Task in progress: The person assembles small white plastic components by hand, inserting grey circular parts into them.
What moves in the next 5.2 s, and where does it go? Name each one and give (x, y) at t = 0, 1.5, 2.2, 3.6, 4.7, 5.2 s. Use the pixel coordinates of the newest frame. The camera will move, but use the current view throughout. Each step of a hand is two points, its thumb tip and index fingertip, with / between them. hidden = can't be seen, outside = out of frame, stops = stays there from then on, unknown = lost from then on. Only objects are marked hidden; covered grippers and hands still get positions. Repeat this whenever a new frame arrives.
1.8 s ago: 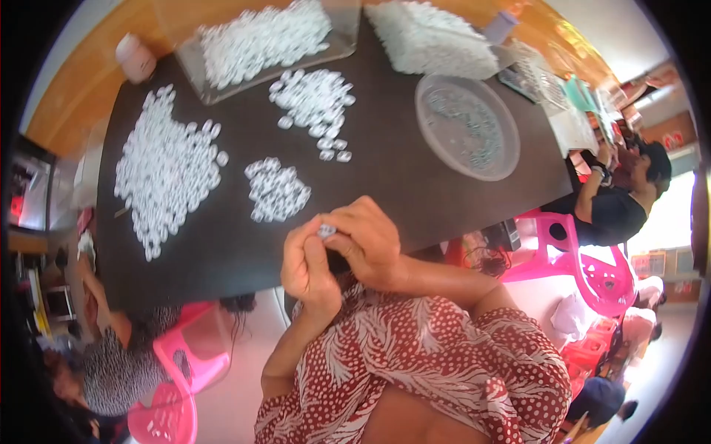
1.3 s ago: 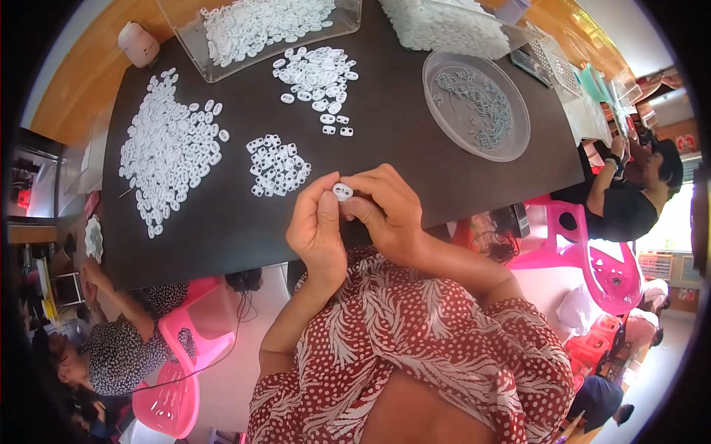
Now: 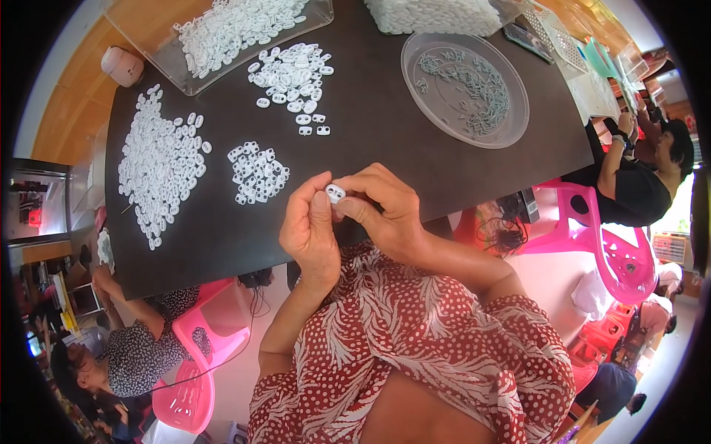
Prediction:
white oval two-hole cord lock: (334, 193) (349, 197) (437, 4) hidden hidden hidden
white two-hole plastic insert: (306, 130) (306, 130) (311, 173) (357, 211) hidden hidden
left hand: (322, 193)/(324, 177) (336, 193)/(336, 175) (302, 187)/(307, 180) (356, 215)/(350, 211) (306, 222)/(303, 220) (277, 237)/(272, 237)
right hand: (346, 202)/(341, 189) (360, 201)/(350, 188) (438, 3)/(442, 1) (377, 128)/(367, 123) (382, 125)/(381, 120) (382, 132)/(379, 126)

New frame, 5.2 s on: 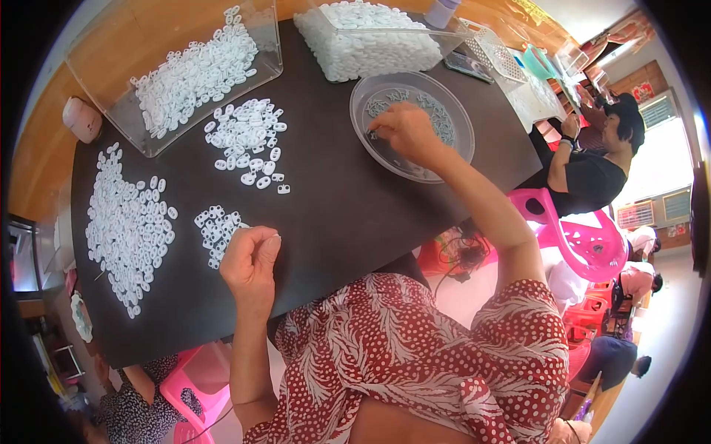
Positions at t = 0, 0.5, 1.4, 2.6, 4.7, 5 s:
right hand: (382, 132)/(379, 126) (381, 132)/(378, 129) (391, 138)/(391, 136) (308, 231)/(302, 227) (294, 230)/(290, 224) (295, 231)/(295, 229)

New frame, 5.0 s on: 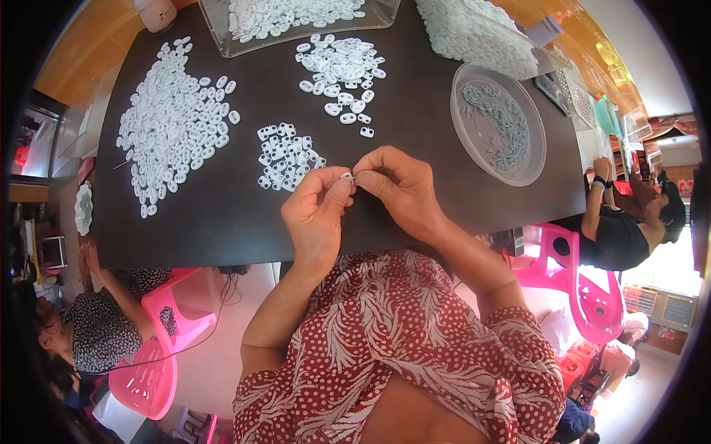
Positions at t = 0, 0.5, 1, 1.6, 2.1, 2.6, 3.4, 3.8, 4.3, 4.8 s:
white oval plastic shell: (347, 118) (347, 118) (346, 119) (359, 144) (353, 166) (344, 171) (342, 175) (347, 177) stops
right hand: (363, 176)/(363, 174) (369, 160)/(371, 159) (357, 119)/(356, 117) (368, 141)/(360, 137) (363, 162)/(352, 159) (354, 167)/(346, 162) (355, 172)/(349, 165) (360, 173)/(354, 170) (357, 187)/(356, 174) (356, 192)/(356, 171)

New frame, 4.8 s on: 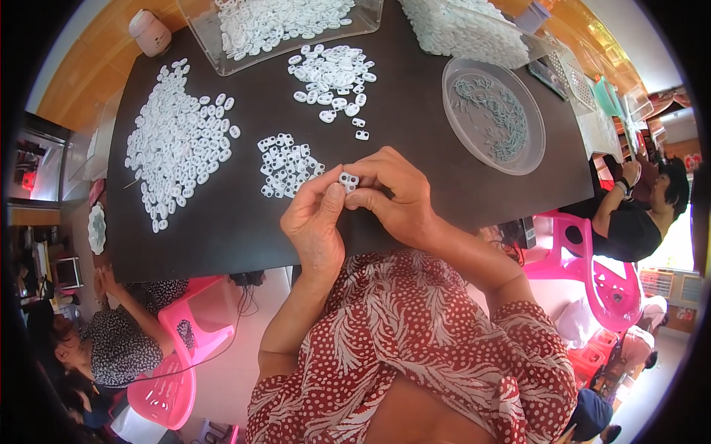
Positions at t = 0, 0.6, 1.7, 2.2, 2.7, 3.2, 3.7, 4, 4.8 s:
white oval plastic shell: (349, 180) (341, 188) (336, 209) (340, 203) (367, 169) hidden hidden hidden hidden
white two-hole plastic insert: (362, 135) (362, 135) (362, 135) (362, 135) (362, 135) (362, 135) hidden hidden (345, 151)
left hand: (336, 186)/(335, 170) (328, 191)/(326, 178) (322, 221)/(325, 201) (325, 208)/(328, 194) (338, 194)/(340, 175) (339, 167)/(338, 155) (354, 147)/(357, 141) (362, 146)/(355, 143) (350, 152)/(345, 141)
right hand: (354, 194)/(352, 173) (348, 199)/(344, 178) (340, 219)/(343, 194) (343, 210)/(344, 190) (377, 168)/(378, 154) (474, 7)/outside (388, 104)/(388, 103) (388, 123)/(386, 119) (356, 149)/(351, 141)

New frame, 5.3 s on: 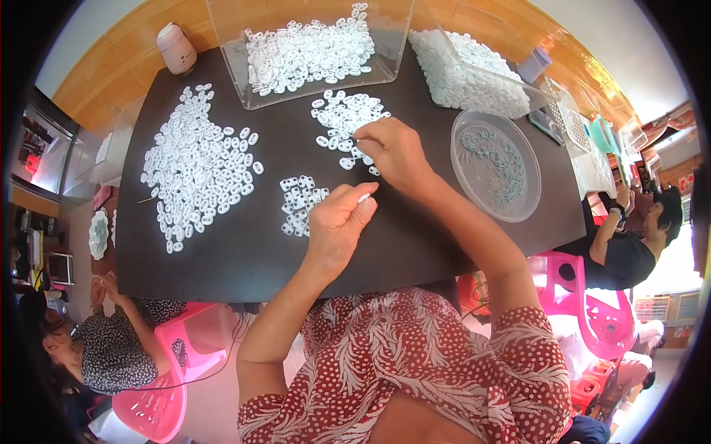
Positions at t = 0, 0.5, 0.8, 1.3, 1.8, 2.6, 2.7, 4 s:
white two-hole plastic insert: (364, 198) (344, 190) (338, 188) (315, 175) (304, 173) (319, 182) (328, 185) (340, 193)
left hand: (373, 199)/(374, 191) (354, 192)/(358, 194) (341, 188)/(345, 182) (309, 174)/(315, 169) (296, 171)/(303, 166) (308, 178)/(313, 174) (318, 183)/(322, 178) (330, 187)/(337, 185)
right hand: (362, 144)/(361, 137) (355, 186)/(360, 186) (358, 180)/(361, 183) (346, 153)/(335, 147) (342, 149)/(343, 147) (427, 155)/(425, 150) (469, 156)/(469, 152) (476, 161)/(478, 160)

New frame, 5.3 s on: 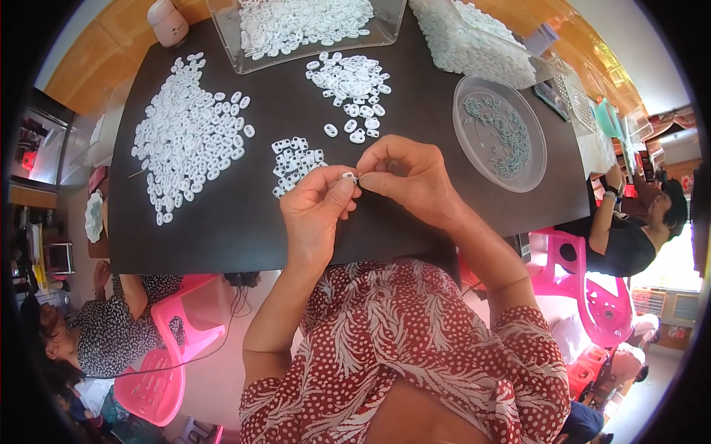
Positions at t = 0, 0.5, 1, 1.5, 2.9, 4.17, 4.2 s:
white two-hole plastic insert: (349, 176) (348, 180) (343, 182) (341, 180) (325, 173) (337, 181) (336, 181)
white oval plastic shell: (330, 130) (330, 130) (330, 130) (330, 130) (347, 154) (344, 175) (344, 175)
small grey metal spring: (359, 178) (357, 179) (350, 179) hidden (333, 168) hidden hidden
left hand: (349, 180)/(354, 171) (348, 184)/(351, 174) (345, 187)/(348, 178) (342, 183)/(344, 173) (326, 178)/(327, 162) (340, 184)/(339, 173) (340, 184)/(339, 172)
right hand: (365, 178)/(364, 172) (364, 180)/(363, 172) (356, 182)/(354, 175) (354, 178)/(355, 175) (353, 149)/(351, 145) (356, 174)/(349, 166) (356, 175)/(348, 166)

